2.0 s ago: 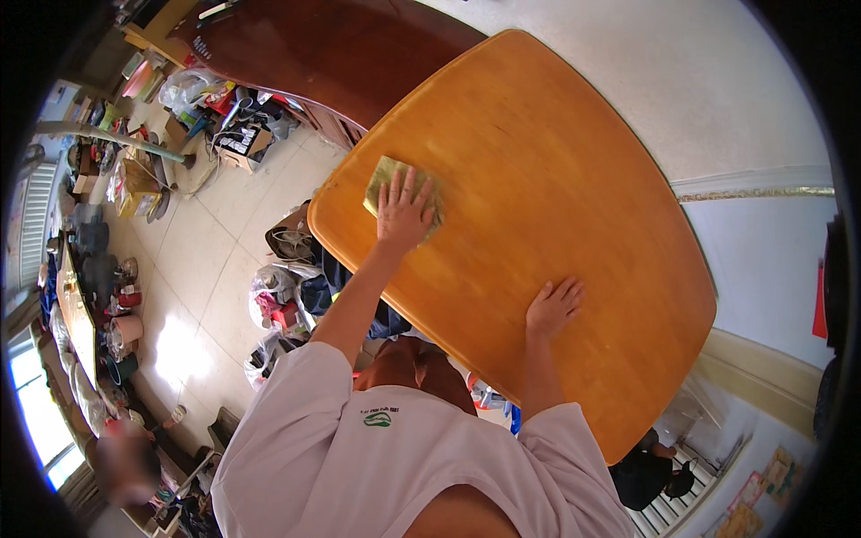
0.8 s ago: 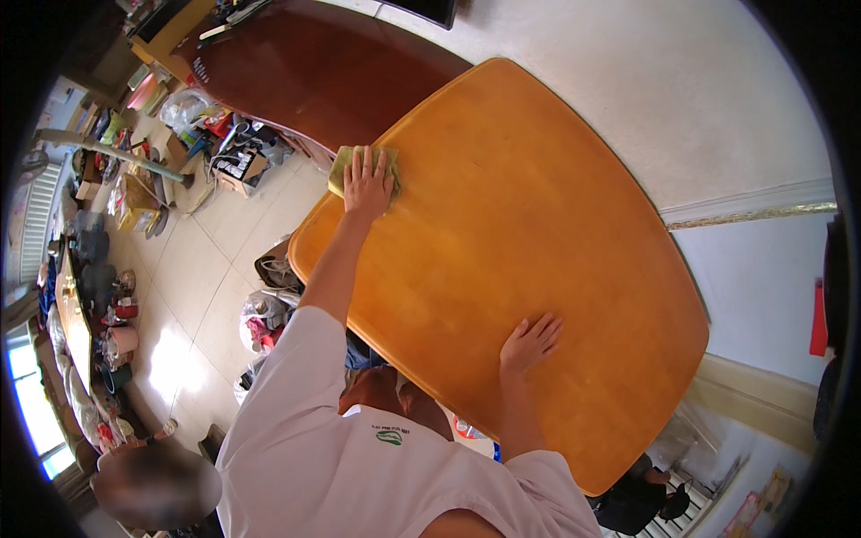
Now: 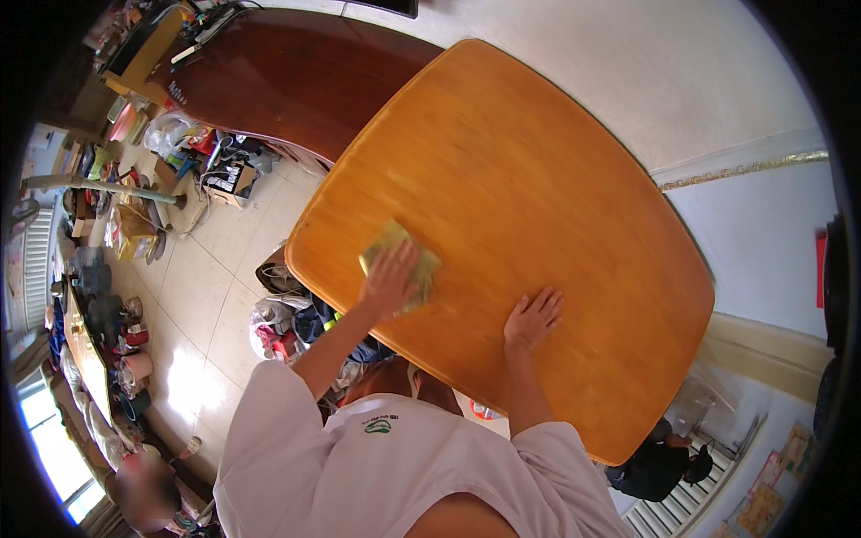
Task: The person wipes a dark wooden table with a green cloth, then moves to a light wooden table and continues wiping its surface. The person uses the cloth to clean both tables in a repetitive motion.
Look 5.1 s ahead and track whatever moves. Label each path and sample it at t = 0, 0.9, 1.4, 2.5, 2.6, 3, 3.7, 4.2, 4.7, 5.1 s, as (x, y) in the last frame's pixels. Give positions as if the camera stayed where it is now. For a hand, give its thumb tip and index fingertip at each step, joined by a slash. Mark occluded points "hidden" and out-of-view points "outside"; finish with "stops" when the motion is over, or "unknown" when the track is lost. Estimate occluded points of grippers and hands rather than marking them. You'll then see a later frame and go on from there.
folded green cloth: (400, 265) (419, 294) (440, 189) (419, 316) (368, 297) (380, 273) (392, 178) (394, 123) (477, 254) (402, 135)
left hand: (417, 286)/(412, 249) (426, 318)/(437, 288) (460, 204)/(456, 175) (436, 333)/(434, 303) (390, 299)/(374, 272) (403, 274)/(383, 249) (411, 177)/(405, 152) (417, 122)/(402, 102) (487, 273)/(498, 246) (423, 134)/(411, 110)

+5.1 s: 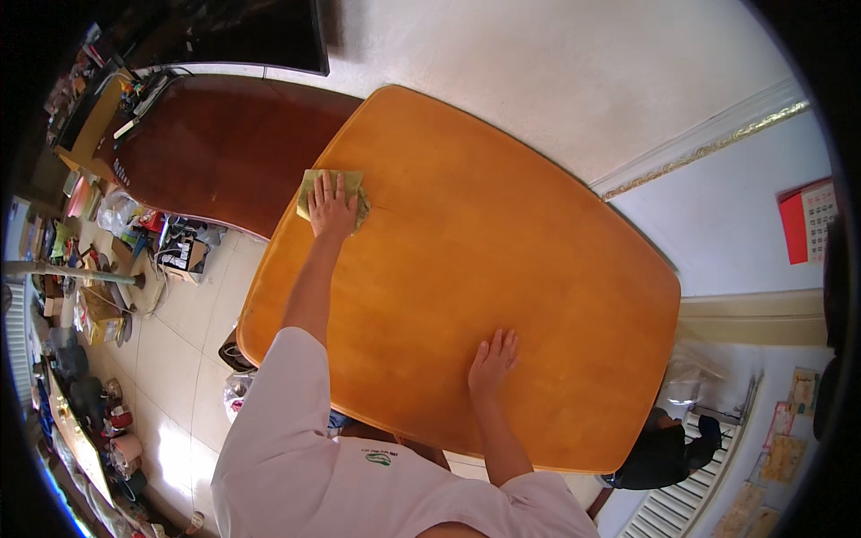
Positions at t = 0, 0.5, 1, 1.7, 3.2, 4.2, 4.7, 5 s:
folded green cloth: (332, 200) (328, 174) (490, 240) (474, 165) (382, 109) (388, 109) (519, 200) (401, 121)
left hand: (353, 195)/(339, 173) (348, 164)/(328, 149) (503, 252)/(507, 231) (494, 183)/(494, 166) (406, 104)/(390, 91) (412, 104)/(397, 90) (532, 211)/(534, 193) (428, 120)/(416, 113)
right hand: (483, 344)/(503, 331) (518, 287)/(543, 285) (520, 291)/(545, 290) unknown

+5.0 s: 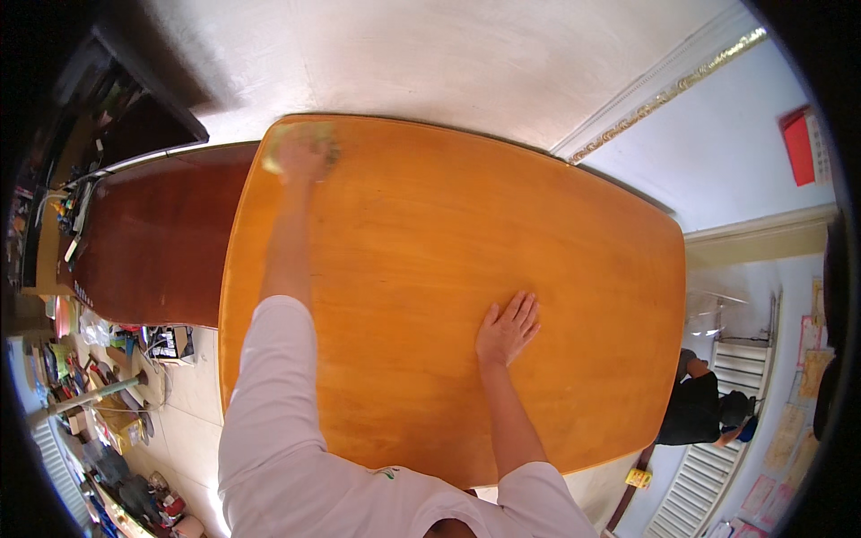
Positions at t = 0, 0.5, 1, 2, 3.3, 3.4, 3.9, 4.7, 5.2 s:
folded green cloth: (301, 149) (387, 168) (313, 209) (364, 223) (377, 203) (404, 233) (435, 289) (398, 199) (510, 171)
left hand: (326, 139)/(313, 135) (413, 176)/(396, 156) (336, 215)/(327, 196) (389, 230)/(377, 199) (410, 218)/(395, 187) (431, 249)/(419, 216) (362, 302)/(328, 286) unknown

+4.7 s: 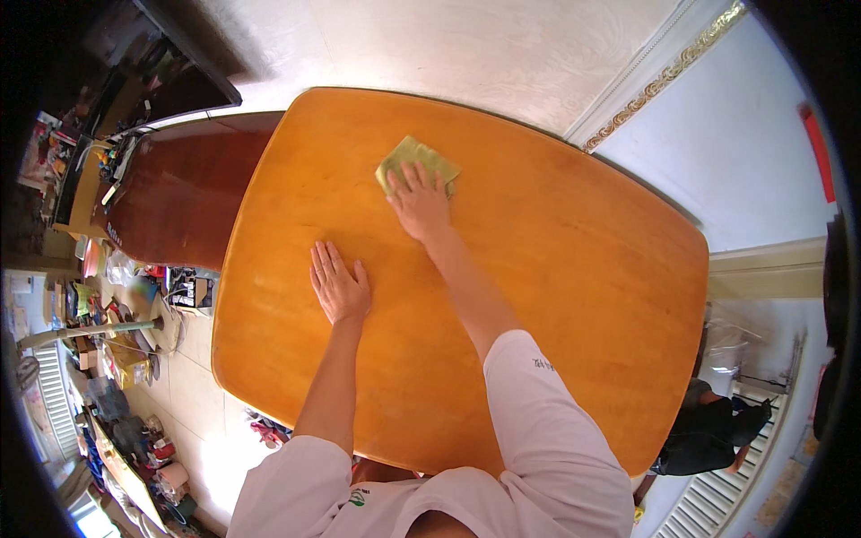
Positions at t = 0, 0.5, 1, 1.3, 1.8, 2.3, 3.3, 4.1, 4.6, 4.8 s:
folded green cloth: (417, 174) (534, 163) (436, 125) (466, 132) (445, 129) (509, 145) (435, 187) (500, 150) (640, 217) (649, 241)
right hand: (395, 196)/(397, 171) (502, 153)/(518, 139) (410, 130)/(420, 111) (444, 128)/(459, 111) (416, 126)/(433, 108) (488, 143)/(504, 124) (421, 198)/(430, 168) (482, 147)/(487, 132) (629, 202)/(640, 194) (642, 222)/(654, 217)

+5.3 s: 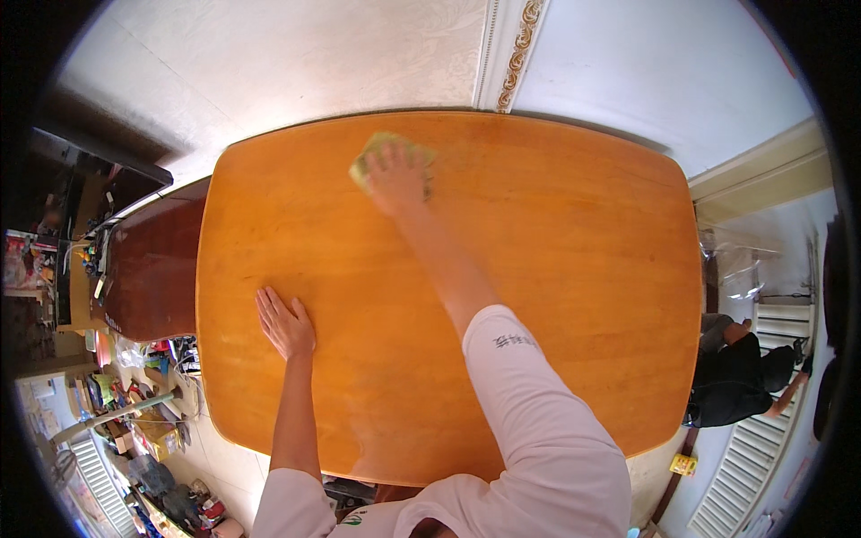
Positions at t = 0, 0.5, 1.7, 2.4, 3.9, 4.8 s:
folded green cloth: (393, 167) (532, 188) (607, 264) (414, 334) (588, 339) (610, 371)
right hand: (376, 176)/(379, 152) (511, 194)/(516, 169) (583, 251)/(601, 235) (398, 347)/(397, 317) (568, 324)/(590, 307) (589, 363)/(609, 344)

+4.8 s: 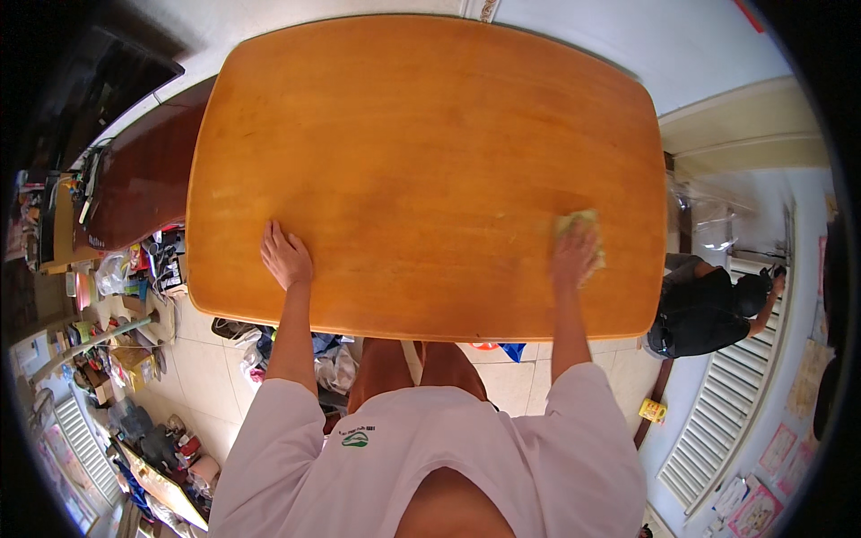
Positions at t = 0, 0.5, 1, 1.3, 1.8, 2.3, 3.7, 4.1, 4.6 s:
folded green cloth: (579, 245) (426, 222) (480, 278) (500, 280) (337, 294) (423, 289) (342, 301) (474, 300) (603, 285)
left hand: (290, 235)/(274, 222) (291, 232)/(276, 219) (299, 243)/(284, 218) (302, 241)/(290, 217) (305, 234)/(292, 214) (305, 232)/(294, 218) (311, 229)/(290, 211) (305, 229)/(287, 211) (296, 229)/(273, 216)
right hand: (558, 234)/(576, 219) (401, 226)/(416, 201) (453, 284)/(467, 258) (477, 267)/(501, 250) (322, 314)/(316, 288) (400, 293)/(412, 268) (320, 321)/(320, 292) (446, 309)/(460, 283) (589, 266)/(610, 259)

